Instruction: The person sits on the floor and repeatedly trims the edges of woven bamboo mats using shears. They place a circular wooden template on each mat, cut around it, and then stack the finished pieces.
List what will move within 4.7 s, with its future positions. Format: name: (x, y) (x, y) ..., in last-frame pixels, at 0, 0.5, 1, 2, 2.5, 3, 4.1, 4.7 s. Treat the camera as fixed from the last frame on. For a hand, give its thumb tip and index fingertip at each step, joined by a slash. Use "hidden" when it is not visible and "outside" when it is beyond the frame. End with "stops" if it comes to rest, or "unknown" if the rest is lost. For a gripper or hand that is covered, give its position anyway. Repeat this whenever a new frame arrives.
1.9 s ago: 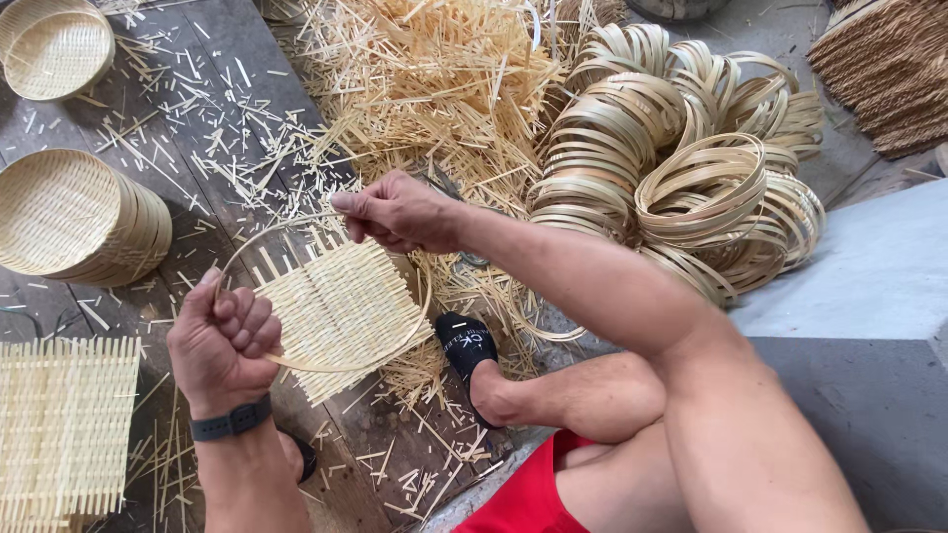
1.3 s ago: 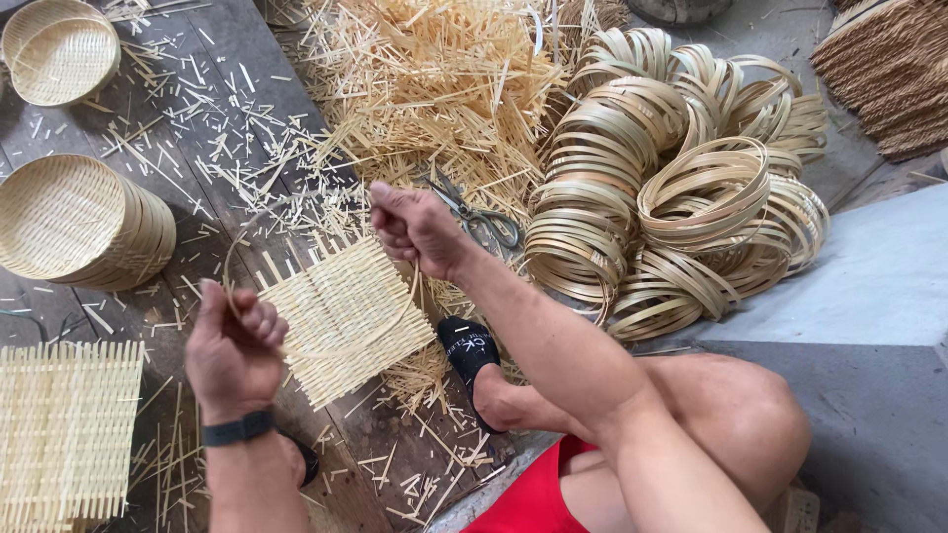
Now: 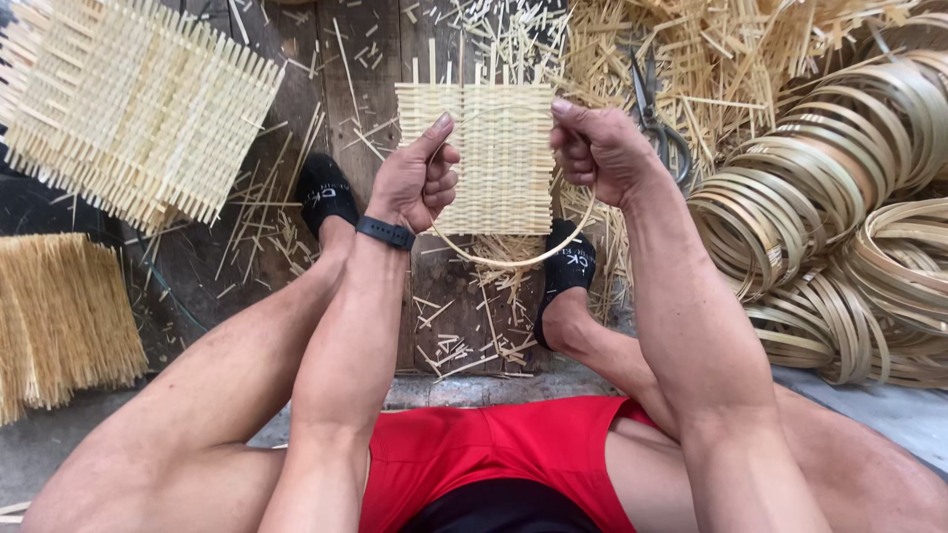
thin bamboo hoop: (511, 185) (486, 144) (479, 165) (472, 179) (483, 186) (482, 191) (476, 166) (482, 169)
woven bamboo mat: (481, 155) (481, 155) (481, 155) (481, 155) (494, 166) (497, 167) (483, 167) (490, 112)
large metal shears: (655, 126) (655, 126) (655, 126) (655, 126) (655, 126) (655, 126) (655, 126) (637, 137)
left hand: (441, 117)/(443, 156) (406, 103)/(422, 118) (420, 160)/(413, 154) (416, 165)/(408, 160) (454, 139)/(460, 123) (462, 138)/(462, 125) (487, 139)/(463, 111) (513, 186)/(459, 142)
right hand: (558, 101)/(569, 140) (556, 132)/(557, 125) (538, 157)/(544, 152) (528, 162)/(535, 162) (440, 250)/(439, 185) (446, 229)/(441, 196) (601, 124)/(626, 152) (618, 181)/(654, 166)

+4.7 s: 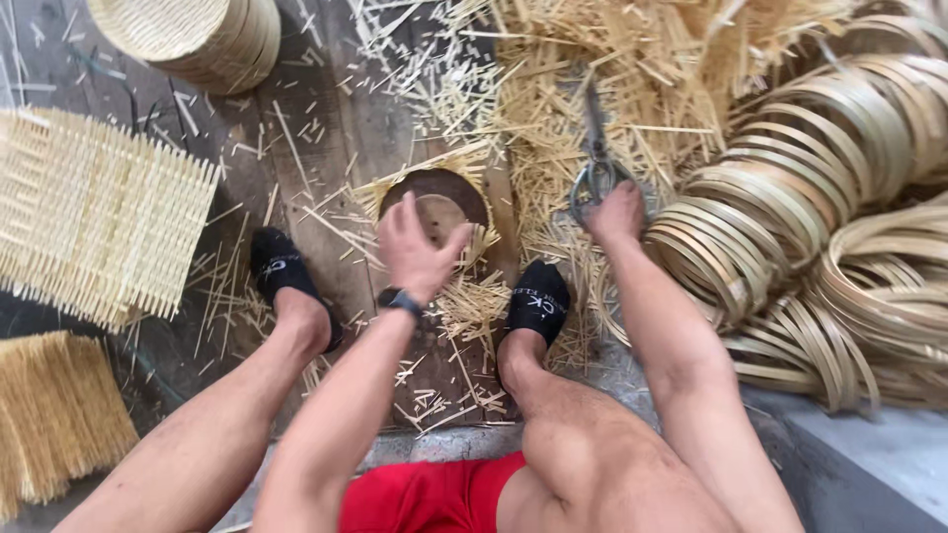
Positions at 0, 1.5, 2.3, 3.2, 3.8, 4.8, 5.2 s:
thin bamboo hoop: (434, 219) (452, 218) (452, 217) (458, 233) stops
woven bamboo mat: (430, 166) (454, 163) (431, 176) (427, 194) (396, 198) (470, 169) hidden
round wooden template: (434, 216) (452, 218) (450, 217) (460, 233) stops
large metal shears: (597, 160) (545, 200) (539, 198) (528, 197) (539, 198) (522, 193) (525, 191)
left hand: (467, 231)/(408, 196) (478, 254)/(465, 199) (481, 242)/(424, 191) (465, 274)/(469, 202) (472, 263)/(451, 195) (480, 261)/(464, 197) (460, 280)/(482, 216)
right hand: (584, 206)/(619, 186) (558, 210)/(581, 201) (558, 210)/(580, 198) (562, 203)/(573, 192) (548, 207)/(577, 195) (558, 202)/(574, 198) (556, 206)/(574, 197)

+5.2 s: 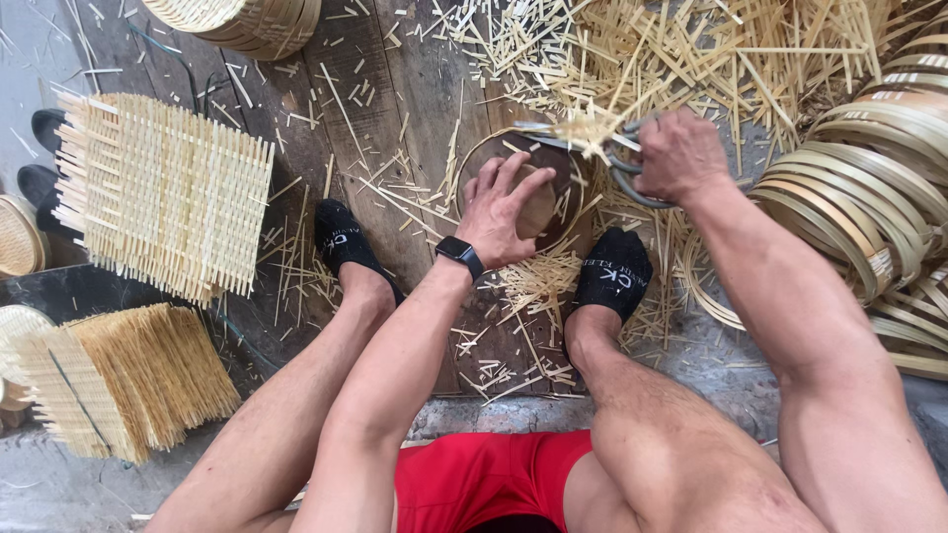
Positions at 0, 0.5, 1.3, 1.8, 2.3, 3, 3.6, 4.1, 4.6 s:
thin bamboo hoop: (518, 190) (518, 193) (531, 219) (533, 218) (532, 211) (511, 177) (483, 180) (490, 117) hidden
woven bamboo mat: hidden hidden hidden hidden hidden hidden (483, 180) (490, 117) hidden
round wooden template: (520, 191) (520, 195) (533, 223) (534, 222) (529, 215) (508, 181) (580, 199) (563, 233) (570, 222)
large metal shears: (604, 141) (619, 143) (686, 120) stops
left hand: (527, 247)/(552, 174) (530, 248)/(553, 179) (541, 158)/(531, 152) (502, 144)/(496, 139) (482, 203)/(468, 199) (482, 222)/(484, 221) (428, 153)/(436, 154) (518, 180)/(523, 156) unknown
right hand: (640, 155)/(664, 144) (645, 154)/(674, 158) (576, 204)/(588, 192) (586, 213)/(604, 202) (589, 204)/(595, 200) (566, 207)/(578, 195) (646, 203)/(597, 166) (632, 243)/(594, 214) (656, 233)/(617, 214)

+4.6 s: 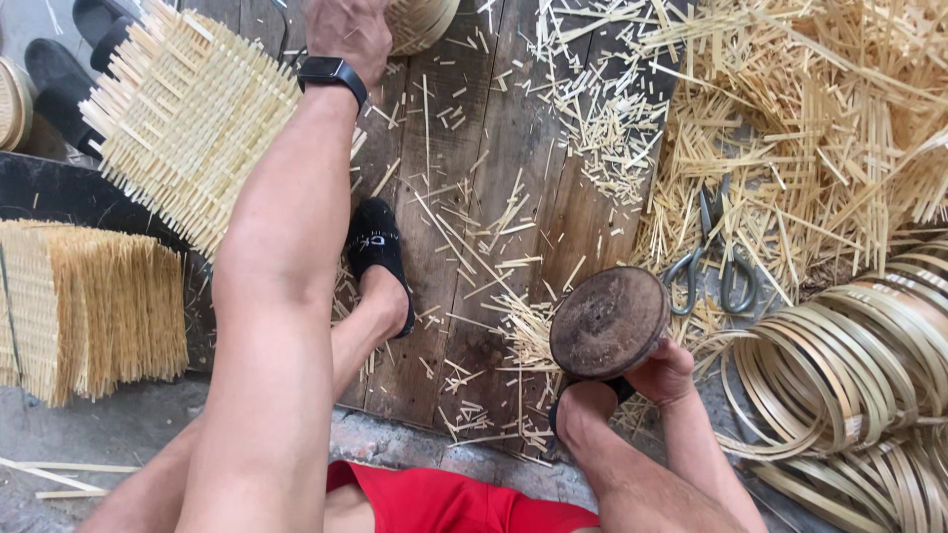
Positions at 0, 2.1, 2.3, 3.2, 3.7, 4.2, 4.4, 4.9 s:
round wooden template: (609, 321) (557, 299) hidden hidden hidden hidden hidden hidden
woven bamboo mat: (190, 126) (517, 169) (552, 254) (548, 268) stops
thin bamboo hoop: hidden hidden hidden (735, 416) (762, 432) outside outside outside
small bunch of bamboo hoops: hidden hidden hidden (761, 412) (786, 443) outside outside outside
right hand: (658, 346)/(624, 315) (651, 271)/(619, 266) (606, 270)/(604, 263) (683, 425)/(707, 413) (726, 522)/(724, 505) outside outside outside

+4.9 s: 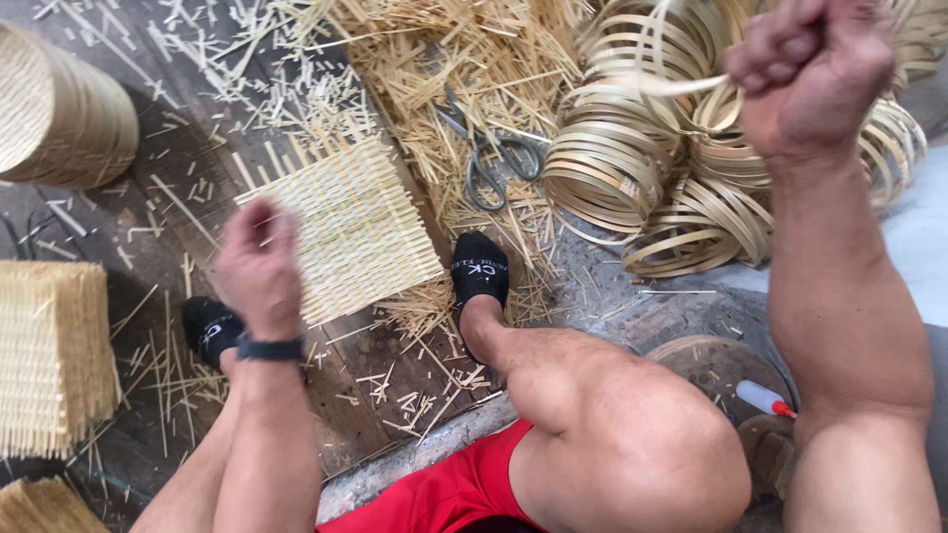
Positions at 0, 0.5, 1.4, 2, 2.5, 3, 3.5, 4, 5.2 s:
woven bamboo mat: (348, 230) (348, 230) (348, 230) (348, 230) (348, 230) (348, 230) (348, 230) (348, 230) (340, 189)
thin bamboo hoop: (711, 44) (416, 183) (399, 271) (259, 124) (273, 164) (272, 175) (350, 212) (354, 216) (365, 205)
small bunch of bamboo hoops: (706, 65) (651, 52) stops
left hand: (288, 216)/(275, 202) (292, 160)/(326, 179) (214, 118)/(318, 198) (118, 171)/(174, 163) (133, 175)/(176, 214) (163, 209)/(202, 206) (294, 236)/(288, 230) (299, 237)/(289, 236) (326, 170)/(325, 164)
right hand: outside/(791, 55) (472, 61)/(478, 109) (328, 220)/(304, 211) (362, 32)/(339, 85) (386, 103)/(381, 151) (380, 141)/(367, 152) (399, 182)/(400, 174) (402, 187)/(405, 178) (359, 290)/(323, 240)

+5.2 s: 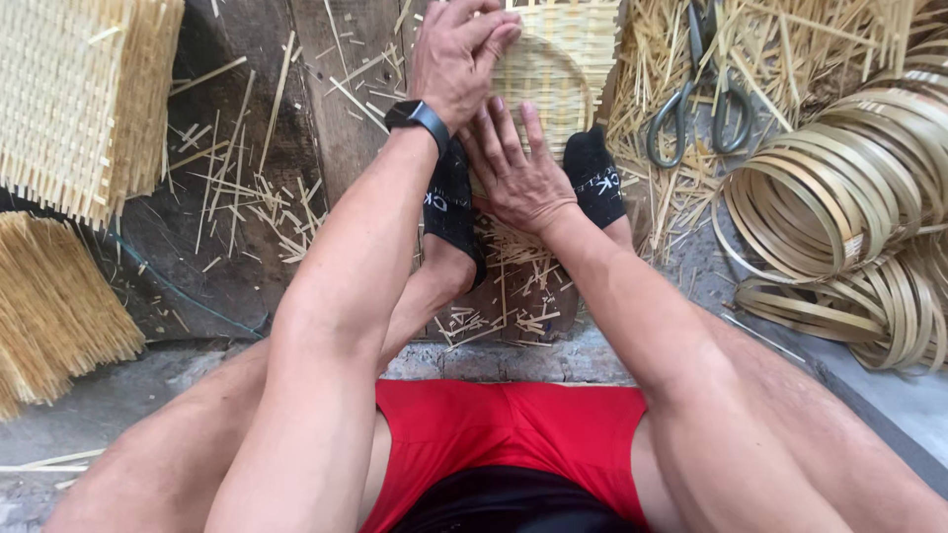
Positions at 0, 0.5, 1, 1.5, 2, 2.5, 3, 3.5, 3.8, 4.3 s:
round wooden template: hidden hidden hidden (489, 114) (490, 115) (499, 107) (526, 113) (528, 121) (532, 136) (525, 122)
large metal shears: (702, 81) (702, 81) (702, 81) (691, 66) (730, 155) (726, 40) (609, 114) (616, 98) (608, 90) (617, 91)
woven bamboo mat: (536, 81) (526, 106) (530, 149) (610, 113) (609, 96) (611, 152) (501, 113) (506, 111) (555, 89) (520, 115)
thin bamboo hoop: (530, 101) (515, 115) (499, 116) (488, 118) (490, 116) (499, 107) (526, 113) (528, 121) (532, 136) (525, 122)
left hand: (512, 30)/(510, 17) (503, 24)/(500, 30) (513, 52)/(506, 15) (454, 189)/(475, 150) (530, 138)/(469, 61) (537, 141)/(519, 60) (561, 153)/(501, 72) (544, 169)/(528, 71) (536, 183)/(551, 82) (554, 170)/(537, 85)
right hand: (464, 191)/(462, 120) (540, 24)/(539, 34) (703, 11)/(713, 25) (649, 123)/(712, 98) (702, 184)/(721, 177) (709, 98)/(720, 107) (616, 147)/(661, 132) (652, 110)/(671, 104) (642, 104)/(666, 98) (653, 99)/(673, 101)

